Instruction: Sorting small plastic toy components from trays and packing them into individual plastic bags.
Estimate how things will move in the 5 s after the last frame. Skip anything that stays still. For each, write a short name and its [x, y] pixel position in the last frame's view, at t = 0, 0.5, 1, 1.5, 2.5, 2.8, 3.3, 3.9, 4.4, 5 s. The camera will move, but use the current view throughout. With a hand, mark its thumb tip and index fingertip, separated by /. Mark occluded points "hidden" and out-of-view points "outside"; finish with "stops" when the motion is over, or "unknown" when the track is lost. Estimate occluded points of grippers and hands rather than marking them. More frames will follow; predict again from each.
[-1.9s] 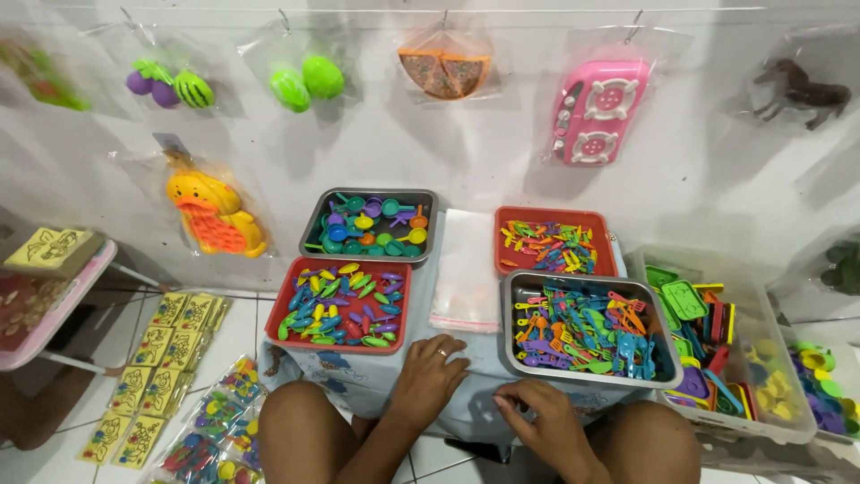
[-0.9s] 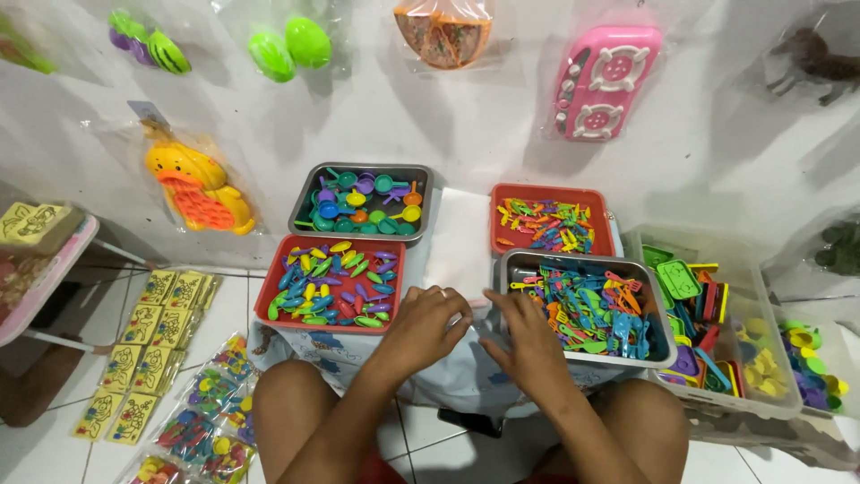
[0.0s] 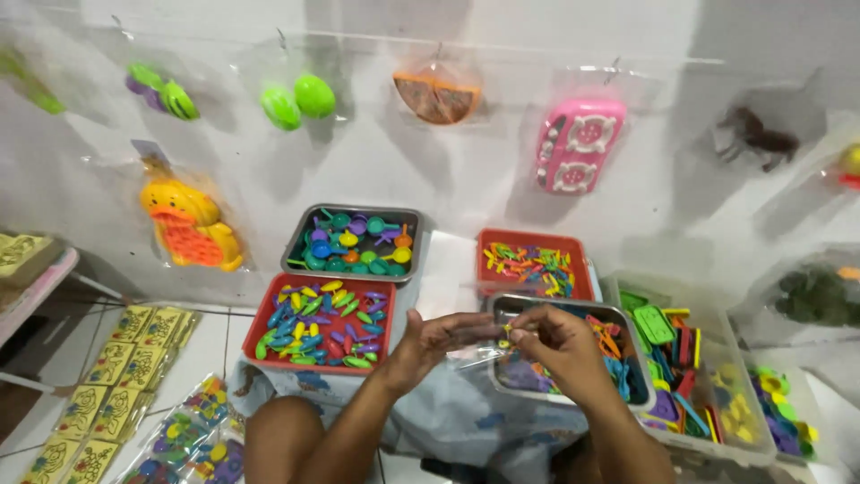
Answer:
clear plastic bag: [481, 336] [479, 314] [501, 273] [542, 354] [452, 310] [451, 313] [448, 310] [443, 306] [431, 302] [431, 281]
green toy stove with purple burners: hidden hidden hidden hidden hidden hidden hidden [667, 332] [642, 370] [657, 246]
left hand: [413, 313]/[490, 319] [479, 297]/[484, 292] [509, 283]/[517, 271] [498, 360]/[525, 352] [446, 275]/[452, 273] [450, 276]/[455, 275] [449, 275]/[454, 274] [441, 285]/[444, 282] [426, 285]/[428, 287] [418, 267]/[400, 234]
right hand: [519, 341]/[517, 332] [511, 315]/[504, 295] [525, 275]/[511, 258] [547, 340]/[544, 342] [588, 372]/[585, 344] [557, 353]/[557, 327] [561, 350]/[560, 333] [630, 340]/[637, 337] [661, 374]/[656, 360] [659, 276]/[679, 265]

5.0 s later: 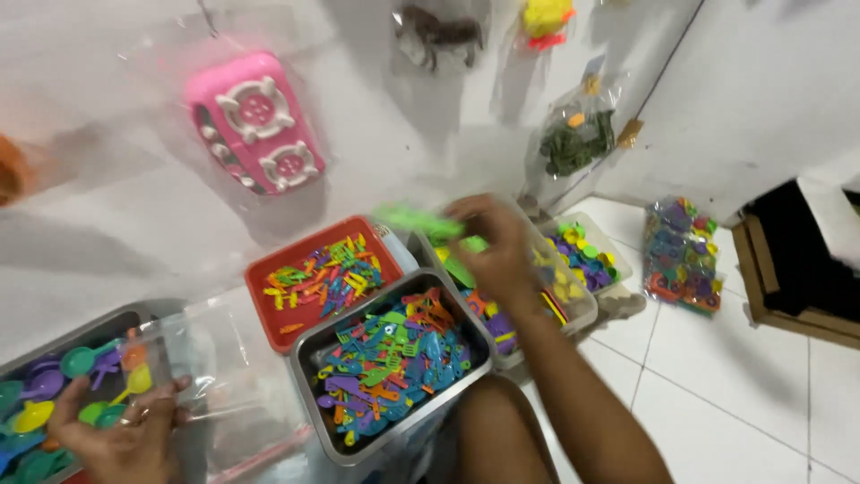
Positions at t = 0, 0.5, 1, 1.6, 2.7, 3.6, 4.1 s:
clear plastic bag: [215, 383] [247, 401] [196, 419] [226, 401] [237, 395] [251, 395] [246, 409]
green toy stove with purple burners: [419, 222] [208, 365] [297, 345] [271, 366] [286, 338] [253, 356] [245, 360]
left hand: [164, 400]/[93, 384] [216, 402]/[219, 371] [171, 412]/[168, 395] [204, 427]/[78, 385] [212, 410]/[215, 399] [221, 409]/[235, 403] [227, 410]/[237, 402]
right hand: [443, 247]/[454, 228] [270, 383]/[257, 381] [325, 343]/[308, 322] [300, 354]/[276, 340] [312, 353]/[318, 315] [287, 370]/[283, 317] [279, 373]/[276, 320]

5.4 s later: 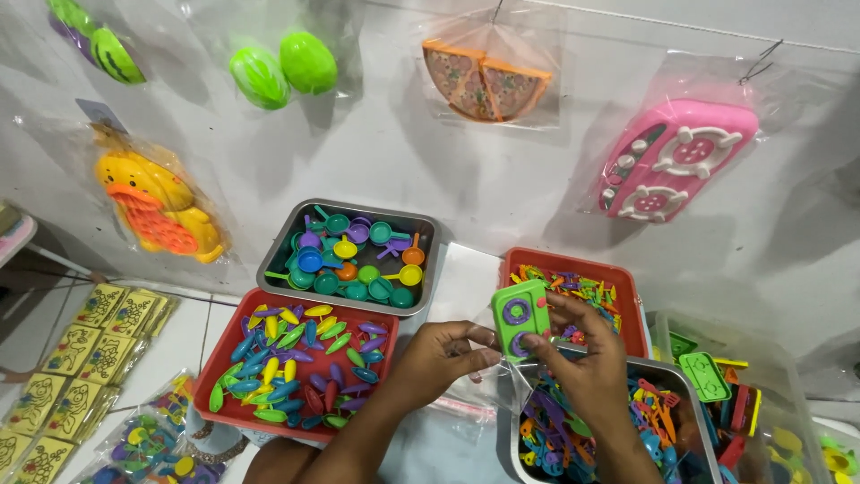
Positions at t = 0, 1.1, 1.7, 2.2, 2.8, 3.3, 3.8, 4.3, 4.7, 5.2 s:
clear plastic bag: [494, 370] [484, 387] [484, 387] [478, 387] [481, 385] [503, 346] [501, 353] [498, 358] [499, 356] [492, 377]
green toy stove with purple burners: [521, 320] [524, 316] [517, 327] [508, 336] [502, 343] [510, 335] [504, 343] [496, 346] [502, 349] [501, 355]
left hand: [492, 362]/[495, 348] [490, 362]/[491, 341] [488, 359]/[490, 336] [490, 357]/[488, 333] [486, 356]/[486, 329] [488, 350]/[488, 319] [490, 347]/[494, 328] [487, 347]/[492, 337] [490, 349]/[493, 346] [495, 354]/[499, 343]
right hand: [526, 343]/[547, 297] [531, 337]/[548, 300] [531, 345]/[542, 308] [524, 344]/[524, 315] [504, 378]/[514, 329] [540, 353]/[567, 288] [542, 336]/[540, 328] [529, 361]/[531, 343] stops

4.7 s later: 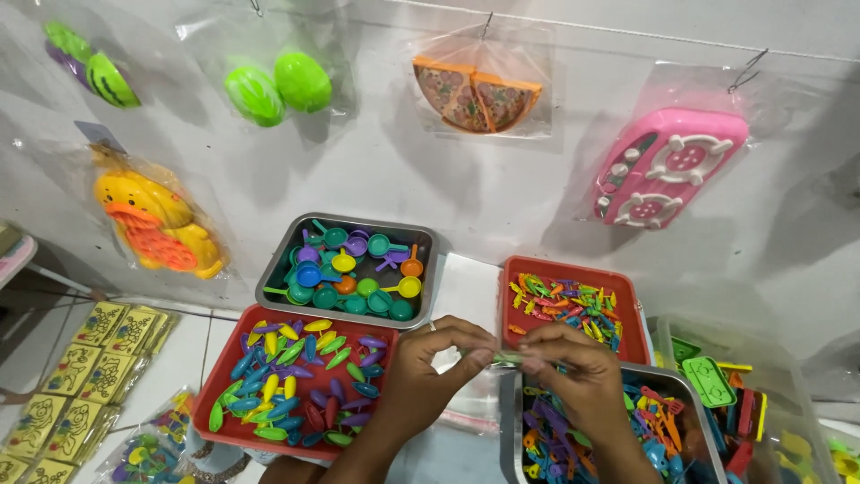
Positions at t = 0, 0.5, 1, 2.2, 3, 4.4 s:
clear plastic bag: [497, 366] [490, 387] [486, 382] [491, 363] [512, 337] [520, 334]
green toy stove with purple burners: [500, 359] [499, 365] [494, 376] [493, 365] [497, 350] [497, 356]
left hand: [487, 360]/[490, 356] [492, 364]/[497, 353] [485, 359]/[483, 356] [488, 366]/[488, 334] [484, 352]/[486, 339] [491, 360]/[494, 334]
right hand: [524, 369]/[522, 350] [525, 365]/[525, 355] [507, 377]/[509, 359] [511, 367]/[512, 361] [529, 358]/[527, 340] [528, 358]/[538, 355]

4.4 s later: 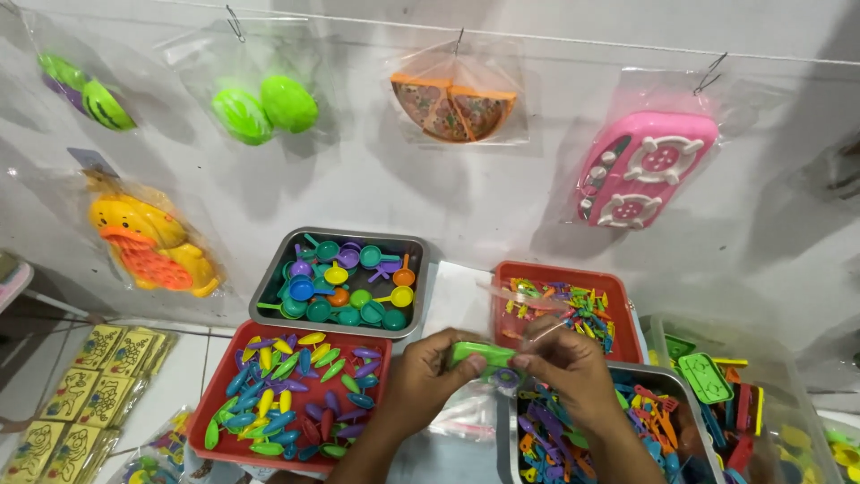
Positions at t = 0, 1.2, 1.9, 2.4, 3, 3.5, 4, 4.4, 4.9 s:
clear plastic bag: [508, 339] [523, 332] [498, 316] [498, 318] [498, 307] [500, 333] [498, 328] [505, 329] [495, 333]
green toy stove with purple burners: [486, 362] [499, 356] [481, 338] [483, 340] [484, 344] [488, 362] [481, 366] [478, 370] [474, 377]
left hand: [480, 365]/[483, 340] [485, 393]/[488, 358] [470, 365]/[472, 337] [468, 360]/[472, 344] [473, 362]/[472, 348] [464, 350]/[473, 342] [467, 355]/[474, 347] [469, 360]/[474, 352] [473, 367]/[475, 333]
right hand: [517, 362]/[527, 358] [530, 363]/[526, 338] [512, 378]/[507, 347] [522, 366]/[521, 331] [528, 346]/[521, 319] [525, 358]/[525, 333] [498, 376]/[496, 360] [488, 379]/[485, 365] [493, 378]/[485, 366]

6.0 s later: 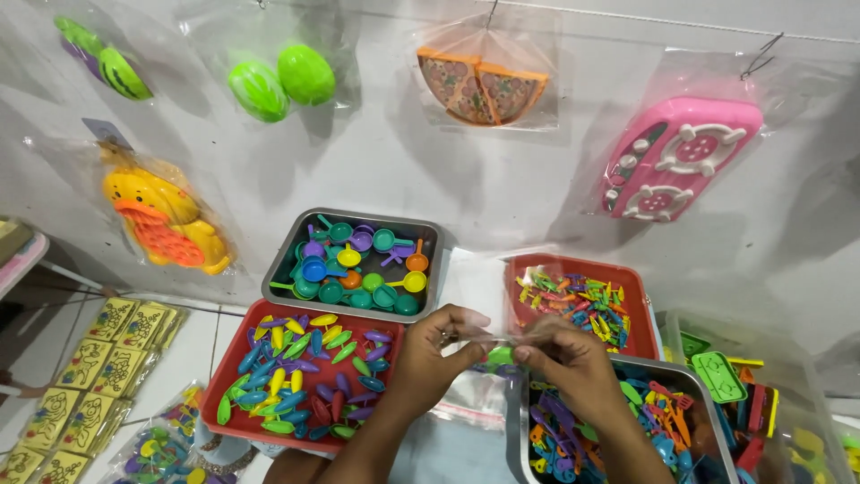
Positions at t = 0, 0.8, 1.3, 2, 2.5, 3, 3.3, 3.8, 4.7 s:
clear plastic bag: [511, 320] [506, 342] [503, 341] [526, 346] [521, 339] [510, 326] [511, 326] [521, 307] [517, 326]
green toy stove with purple burners: [497, 358] [492, 379] [492, 361] [503, 382] [499, 373] [491, 371] [487, 359] [495, 345] [486, 354]
left hand: [484, 353]/[485, 325] [486, 347]/[482, 325] [485, 348]/[477, 315] [497, 378]/[503, 359] [495, 360]/[497, 354] [487, 349]/[495, 339] [489, 353]/[492, 331] [490, 366]/[490, 331] [483, 362]/[486, 333]
right hand: [520, 357]/[515, 348] [516, 366]/[519, 354] [515, 365]/[514, 343] [524, 357]/[513, 332] [526, 357]/[519, 331] [518, 360]/[519, 349] [521, 359]/[517, 351] [536, 340]/[529, 335] [538, 347]/[524, 350]

